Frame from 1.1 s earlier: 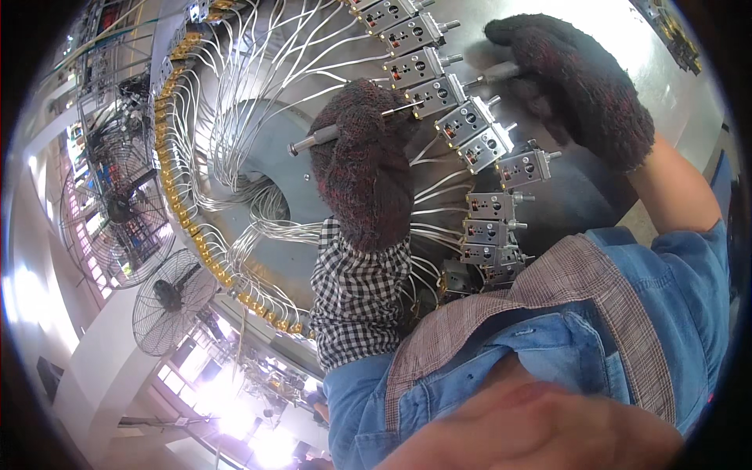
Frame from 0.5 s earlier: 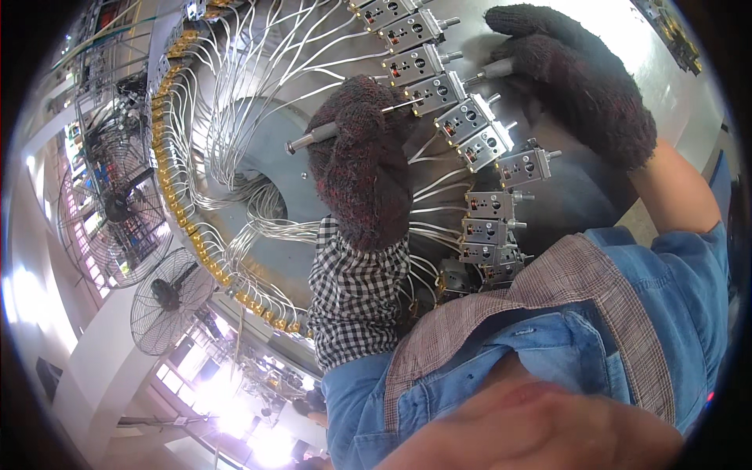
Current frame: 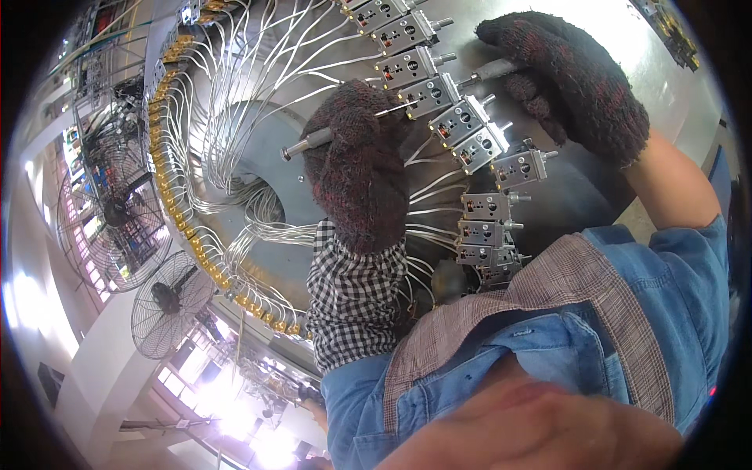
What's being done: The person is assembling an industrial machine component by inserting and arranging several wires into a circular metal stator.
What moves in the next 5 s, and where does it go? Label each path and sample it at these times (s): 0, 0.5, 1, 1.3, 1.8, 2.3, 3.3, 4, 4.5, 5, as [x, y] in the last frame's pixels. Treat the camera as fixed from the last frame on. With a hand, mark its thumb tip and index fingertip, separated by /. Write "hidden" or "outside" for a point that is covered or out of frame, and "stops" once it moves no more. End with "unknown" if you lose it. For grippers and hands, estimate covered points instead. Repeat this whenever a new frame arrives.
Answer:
long-shaft gray screwdriver: [325, 135] [323, 146] [352, 173] [349, 175] [350, 180] [357, 178] [358, 177] [359, 181] [353, 185] [372, 197]
gray-handled adjusting driver: [495, 69] [509, 71] [512, 90] [508, 90] [506, 86] [509, 86] [513, 86] [505, 86] [506, 88] [532, 109]
left hand: [349, 123]/[345, 90] [339, 132]/[342, 103] [379, 161]/[402, 139] [373, 159]/[387, 134] [363, 162]/[360, 132] [387, 158]/[400, 133] [389, 162]/[406, 137] [378, 163]/[394, 139] [376, 168]/[405, 140] [389, 183]/[397, 139]
right hand: [527, 67]/[491, 29] [538, 40]/[510, 27] [530, 56]/[501, 42] [568, 52]/[502, 28] [545, 96]/[505, 52] [531, 44]/[492, 62] [525, 51]/[490, 74] [514, 43]/[474, 79] [565, 65]/[502, 40] [550, 92]/[516, 66]

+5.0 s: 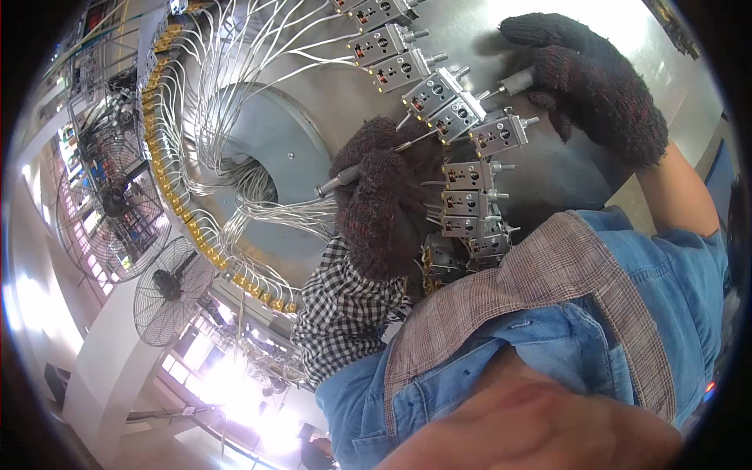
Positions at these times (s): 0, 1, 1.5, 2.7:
left hand: [369, 159]/[379, 115] [373, 172]/[390, 129] [364, 157]/[393, 125] [386, 172]/[400, 125]
right hand: [535, 65]/[502, 40] [530, 58]/[500, 46] [533, 53]/[515, 45] [529, 40]/[494, 29]

